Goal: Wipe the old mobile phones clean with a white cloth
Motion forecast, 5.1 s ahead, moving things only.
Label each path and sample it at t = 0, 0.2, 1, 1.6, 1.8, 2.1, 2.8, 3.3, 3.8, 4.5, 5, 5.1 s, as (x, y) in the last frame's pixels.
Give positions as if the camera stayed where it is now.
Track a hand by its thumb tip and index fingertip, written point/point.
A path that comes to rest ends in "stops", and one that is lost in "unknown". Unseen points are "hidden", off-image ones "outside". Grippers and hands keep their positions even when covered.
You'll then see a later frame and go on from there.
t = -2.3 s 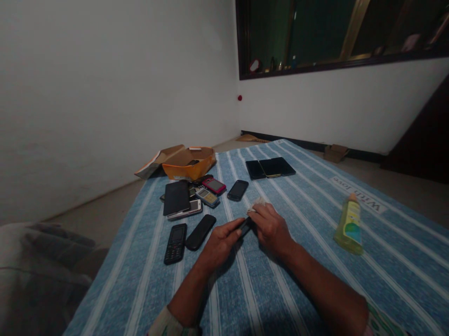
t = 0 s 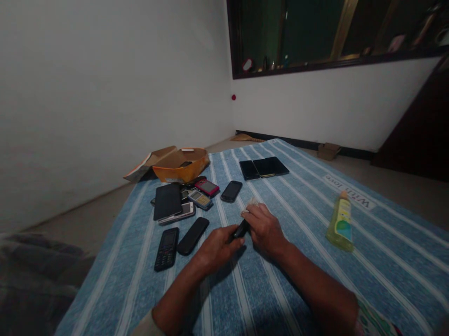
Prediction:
dark smartphone: (241, 230) (241, 229) (249, 230) (272, 230) (272, 230) (272, 230) (270, 233) (273, 230) stops
small white cloth: (251, 204) (252, 205) (253, 207) (271, 208) (273, 206) (273, 204) stops
left hand: (247, 238)/(249, 230) (248, 238)/(246, 223) (250, 242)/(256, 230) (273, 241)/(279, 222) (275, 241)/(279, 224) (275, 245)/(275, 228) (282, 259)/(276, 240) (288, 261)/(275, 232) (287, 263)/(276, 231) (291, 262)/(277, 225) (290, 265)/(276, 226) (288, 272)/(274, 230)
right hand: (250, 220)/(240, 218) (250, 220)/(240, 219) (256, 221)/(245, 219) (276, 221)/(265, 217) stops

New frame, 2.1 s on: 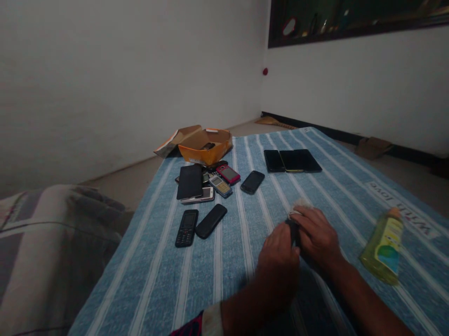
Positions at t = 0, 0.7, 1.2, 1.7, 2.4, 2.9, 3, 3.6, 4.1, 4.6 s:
left hand: (295, 251)/(296, 232) (301, 267)/(295, 243) (308, 271)/(295, 235) (305, 272)/(298, 235) (310, 273)/(301, 231) (308, 276)/(299, 231) (305, 281)/(297, 236) (301, 274)/(294, 238) (307, 272)/(295, 232) (304, 269)/(293, 233)

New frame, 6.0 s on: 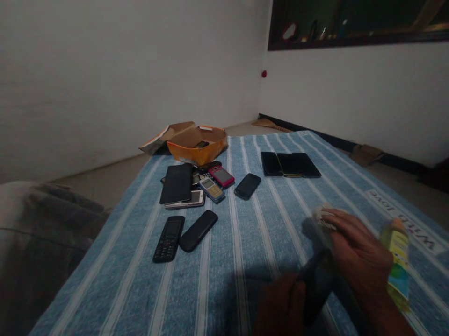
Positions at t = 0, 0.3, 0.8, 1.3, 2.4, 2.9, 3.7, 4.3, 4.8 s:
dark smartphone: (316, 282) (315, 278) (298, 258) (273, 236) (272, 231) (271, 234) (276, 228) (278, 228) (276, 231)
small white cloth: (323, 217) (320, 214) (310, 221) (290, 213) (282, 209) (280, 215) (294, 207) (293, 209) (280, 214)
right hand: (334, 229)/(321, 221) (332, 228)/(319, 220) (320, 233)/(306, 224) (293, 233)/(278, 226) (287, 229)/(270, 221) (283, 232)/(267, 225) (297, 217)/(284, 211) (299, 215)/(286, 209) (281, 230)/(269, 233)

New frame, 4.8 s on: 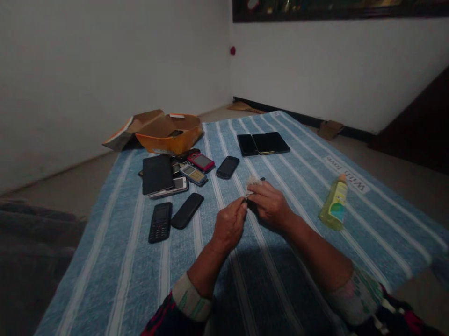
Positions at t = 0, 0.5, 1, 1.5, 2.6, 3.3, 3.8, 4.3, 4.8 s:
dark smartphone: (251, 199) (251, 197) (254, 198) (255, 193) (254, 189) (244, 196) (246, 197) (247, 194) (243, 196)
small white cloth: (253, 185) (252, 185) (255, 184) (264, 175) (269, 171) (247, 178) (253, 176) (255, 179) (253, 195)
right hand: (255, 197)/(246, 201) (253, 198)/(246, 203) (256, 195)/(249, 200) (267, 178)/(260, 179) (275, 176)/(263, 174) (251, 197)/(236, 198) (256, 193)/(241, 191) (262, 185)/(250, 182) (251, 191)/(246, 188)

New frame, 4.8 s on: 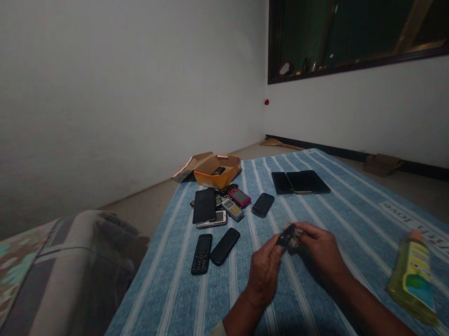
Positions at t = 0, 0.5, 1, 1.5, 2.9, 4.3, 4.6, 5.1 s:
dark smartphone: (286, 237) (285, 237) (286, 237) (285, 232) (272, 235) (265, 247) (271, 246) (265, 250)
small white cloth: (295, 237) (295, 237) (294, 243) (297, 237) (291, 224) (271, 235) (289, 229) (272, 235)
left hand: (280, 245)/(288, 235) (280, 246)/(288, 236) (280, 245)/(286, 234) (278, 240)/(281, 228) (263, 236)/(268, 228) (257, 243)/(264, 244) (255, 242)/(263, 244) (257, 244)/(265, 251)
right hand: (293, 232)/(288, 228) (294, 235)/(286, 230) (293, 240)/(284, 235) (301, 233)/(289, 225) (297, 238)/(281, 230) (279, 255)/(264, 248) (296, 247)/(282, 240) (276, 258)/(263, 250)

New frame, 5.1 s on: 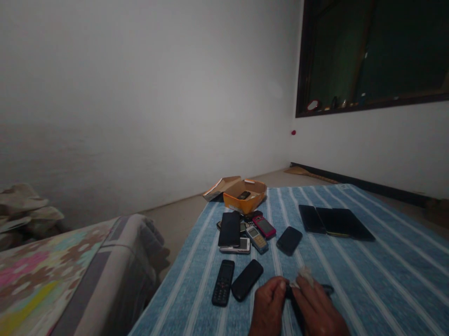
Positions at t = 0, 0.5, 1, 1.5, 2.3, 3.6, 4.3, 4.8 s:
dark smartphone: (296, 291) (305, 289) (309, 287) (296, 288) (314, 289) (298, 285) (302, 284) (298, 281)
small white cloth: (303, 275) (294, 275) (295, 273) (310, 265) (295, 274) (306, 267) (320, 271) (310, 268)
left hand: (287, 280)/(295, 293) (287, 281)/(294, 293) (287, 279)/(295, 290) (286, 279)/(292, 296) (287, 281)/(295, 294) (289, 277)/(296, 286) (289, 276)/(296, 282) (288, 276)/(295, 282)
right hand: (308, 306)/(292, 291) (303, 303)/(284, 287) (302, 304)/(281, 287) (311, 291)/(297, 284) (294, 297)/(281, 283) (305, 289)/(291, 284) (317, 285)/(307, 286) (307, 288)/(294, 281)

